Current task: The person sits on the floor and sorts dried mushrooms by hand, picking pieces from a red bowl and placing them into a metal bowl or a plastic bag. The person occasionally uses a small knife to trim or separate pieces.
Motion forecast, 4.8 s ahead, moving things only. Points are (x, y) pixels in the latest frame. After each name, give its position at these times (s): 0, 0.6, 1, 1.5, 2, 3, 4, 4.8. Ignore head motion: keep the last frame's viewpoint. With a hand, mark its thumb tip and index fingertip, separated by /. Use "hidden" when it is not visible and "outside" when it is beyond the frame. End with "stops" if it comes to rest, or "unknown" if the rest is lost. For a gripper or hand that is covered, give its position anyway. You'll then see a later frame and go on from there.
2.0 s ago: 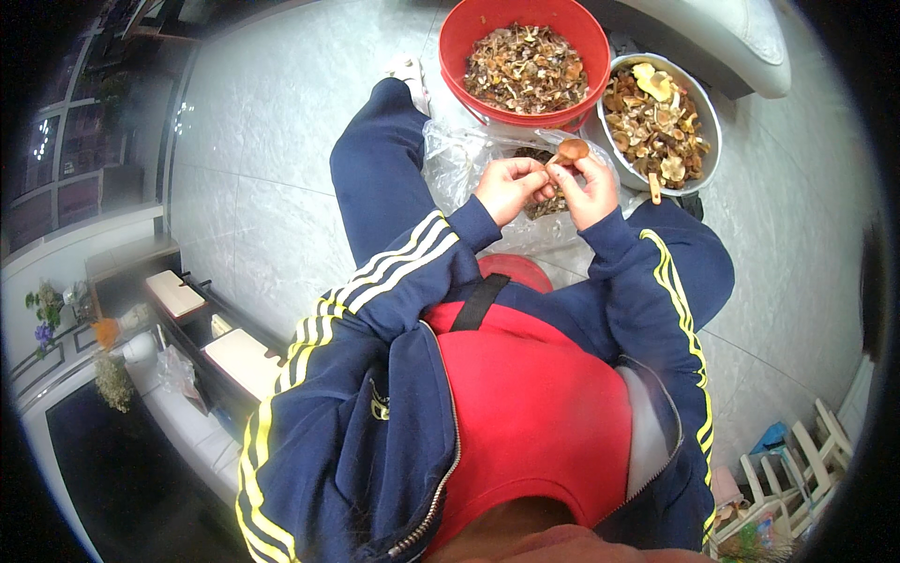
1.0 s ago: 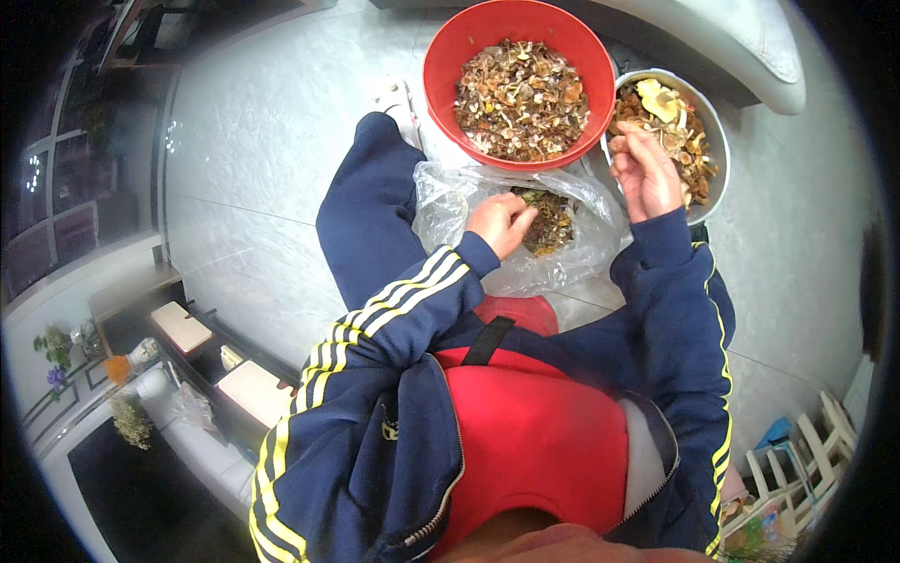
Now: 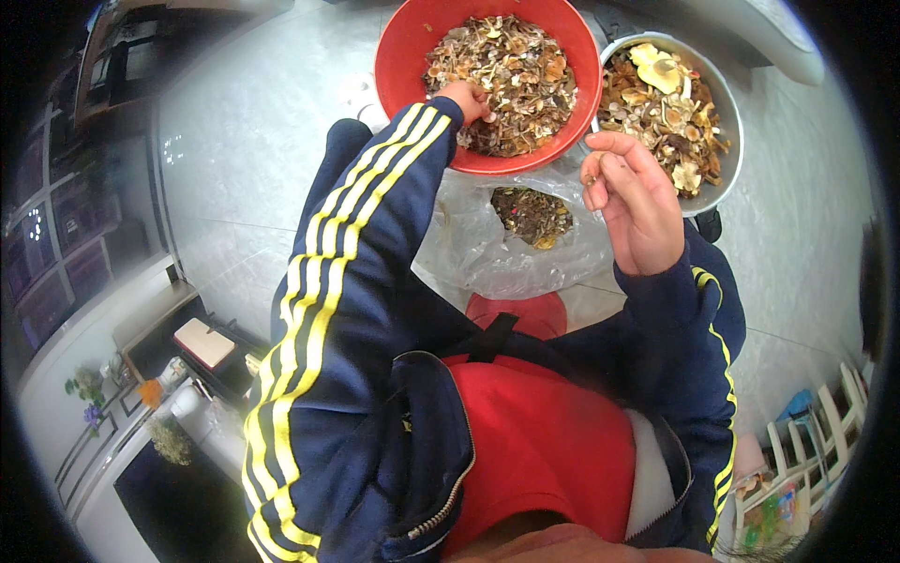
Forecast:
small tan mushroom: hidden (504, 200) (510, 244) (517, 262) (521, 271) (525, 278) (524, 275) hidden
left hand: (489, 114)/(477, 110) (480, 198)/(500, 197) (488, 238)/(505, 237) (496, 259)/(510, 259) (512, 266)/(516, 264) (519, 281)/(514, 271) (518, 270)/(516, 263) (525, 225)/(522, 222)
right hand: (609, 157)/(587, 140) (538, 217)/(526, 189) (525, 266)/(515, 242) (538, 265)/(529, 258) (534, 285)/(536, 272) (536, 289)/(539, 281) (536, 288)/(539, 279) (654, 163)/(656, 140)

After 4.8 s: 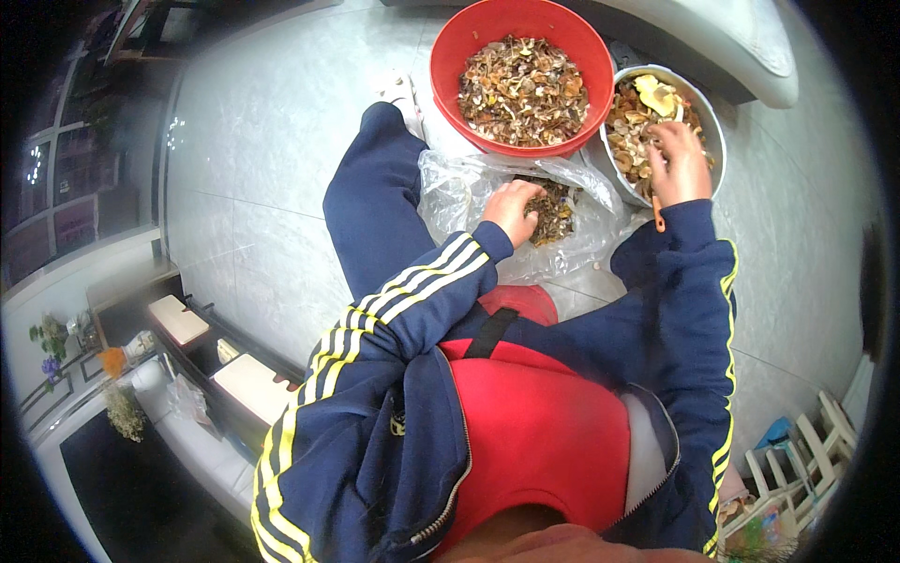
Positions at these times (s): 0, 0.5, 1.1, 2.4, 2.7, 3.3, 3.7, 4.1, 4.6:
large yellow-green mushroom with orange underside: hidden hidden hidden (491, 115) (519, 89) (561, 89) (561, 86) (574, 77) (573, 81)
left hand: (540, 206)/(537, 203) (494, 103)/(490, 103) (465, 114)/(464, 111) (471, 109)/(467, 104) (498, 97)/(499, 94) (530, 100)/(536, 88) (534, 85)/(545, 73) (510, 69)/(513, 72) (541, 95)/(541, 72)
right hand: (655, 146)/(656, 129) (599, 134)/(599, 121) (603, 133)/(602, 124) (601, 136)/(599, 126) (605, 131)/(603, 123) (583, 97)/(582, 66) (568, 83)/(561, 64) (582, 78)/(570, 64) (589, 80)/(573, 70)

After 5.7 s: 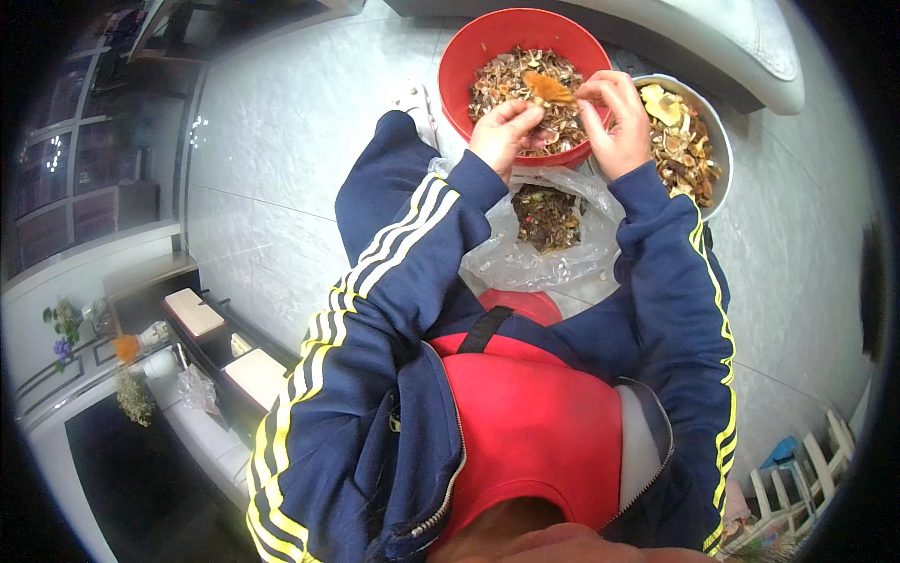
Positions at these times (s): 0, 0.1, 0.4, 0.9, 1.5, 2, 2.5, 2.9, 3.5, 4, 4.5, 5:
large yellow-green mushroom with orange underside: (547, 90) (533, 73) (520, 55) (528, 66) (548, 61) (500, 60) (519, 69) (535, 75) (529, 78) (500, 72) (516, 116) (527, 223)
left hand: (539, 111)/(541, 107) (526, 100)/(530, 88) (514, 78)/(513, 65) (524, 87)/(528, 77) (543, 87)/(538, 62) (506, 83)/(506, 67) (523, 91)/(525, 88) (540, 101)/(538, 94) (542, 102)/(536, 84) (511, 92)/(512, 78) (524, 147)/(521, 116) (492, 201)/(521, 194)
right hand: (583, 103)/(582, 94) (590, 99)/(589, 90) (591, 100)/(588, 90) (576, 102)/(574, 92) (558, 82)/(552, 67) (561, 89)/(552, 85) (551, 88)/(548, 81) (549, 93)/(546, 88) (543, 93)/(544, 91) (553, 89)/(553, 84) (539, 145)/(536, 119) (560, 242)/(562, 227)

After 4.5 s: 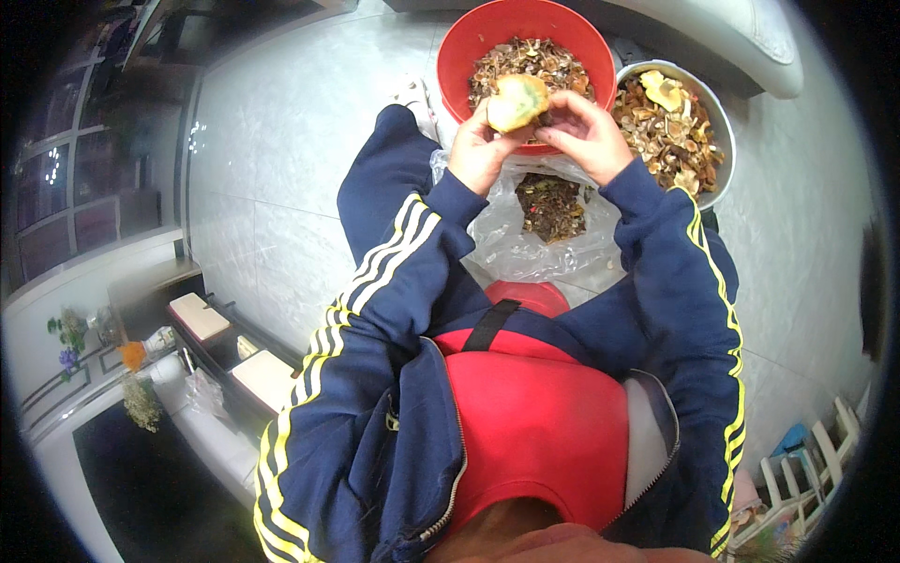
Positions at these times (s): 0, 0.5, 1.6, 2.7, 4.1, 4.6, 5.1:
large yellow-green mushroom with orange underside: (517, 103) (532, 210) (514, 250) (514, 260) stops
small knife with wooden handle: hidden (668, 222) hidden (534, 275) (561, 259) (533, 269) (536, 270)
left hand: (527, 134)/(523, 103) (497, 190)/(525, 182) (510, 232)/(522, 230) (512, 243)/(521, 239) (521, 248)/(527, 240) (521, 247)/(521, 233) (520, 244)/(522, 229)
right hand: (542, 131)/(538, 105) (567, 229)/(569, 214) (667, 194)/(675, 189) (553, 280)/(553, 264) (569, 261)/(570, 250) (554, 278)/(555, 262) (553, 278)/(555, 264)

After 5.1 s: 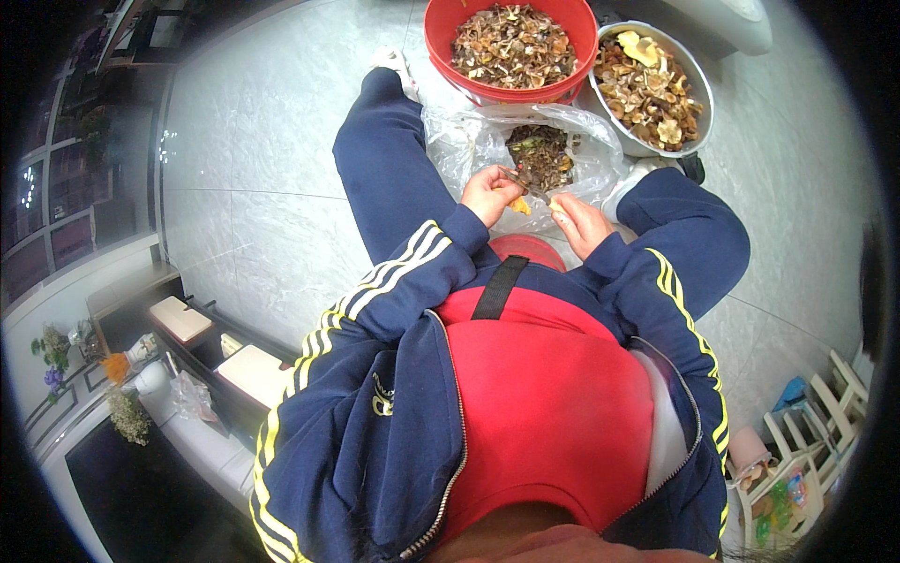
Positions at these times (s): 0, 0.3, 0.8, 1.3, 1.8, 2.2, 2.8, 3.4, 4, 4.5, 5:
small knife with wooden handle: (544, 198) (553, 196) (549, 198) (545, 194) (548, 193) (555, 193) (547, 191) (545, 192) (564, 186) (546, 192) (565, 187)
right hand: (557, 216)/(556, 203) (557, 210)/(551, 204) (558, 207)/(547, 205) (557, 212)/(557, 197) (560, 210)/(560, 194) (563, 207)/(561, 195) (562, 210)/(562, 195) (561, 212)/(560, 195) (569, 203)/(568, 188) (561, 212)/(559, 196) (570, 200)/(567, 191)

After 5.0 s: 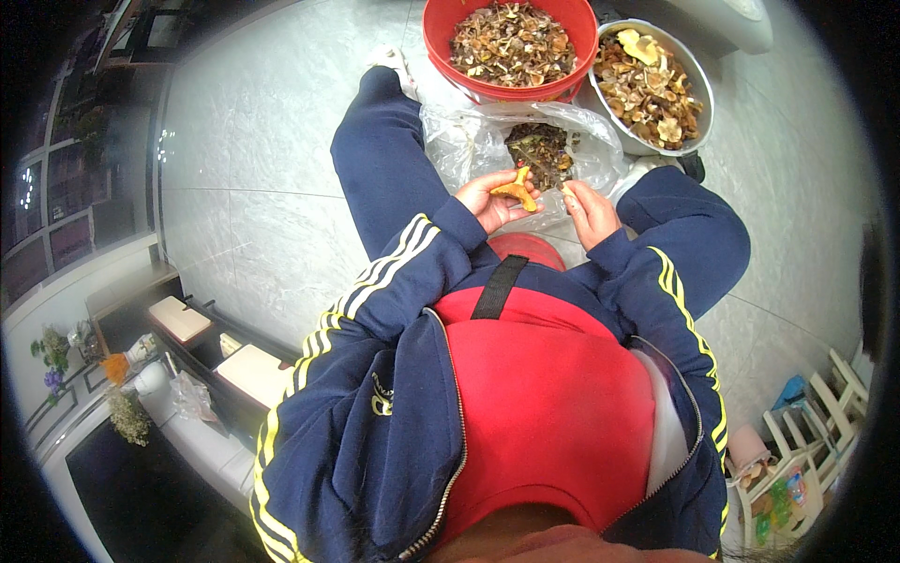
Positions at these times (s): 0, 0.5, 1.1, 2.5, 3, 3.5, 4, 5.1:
large yellow-green mushroom with orange underside: (516, 190) (516, 192) (519, 193) (508, 85) (502, 22) outside outside hidden
small knife with wooden handle: (564, 186) (556, 181) (554, 123) (604, 60) (595, 62) (587, 64) (585, 60) (567, 76)
left hand: (512, 171)/(529, 174) (516, 173)/(534, 165) (521, 170)/(541, 160) (512, 74)/(526, 70) (502, 17)/(516, 11) outside outside (468, 83)/(465, 80)
right hand: (570, 199)/(567, 190) (574, 189)/(554, 196) (555, 151)/(560, 140) (596, 86)/(588, 79) (591, 92)/(582, 85) (585, 88)/(577, 79) (584, 84)/(577, 76) (568, 103)/(560, 99)

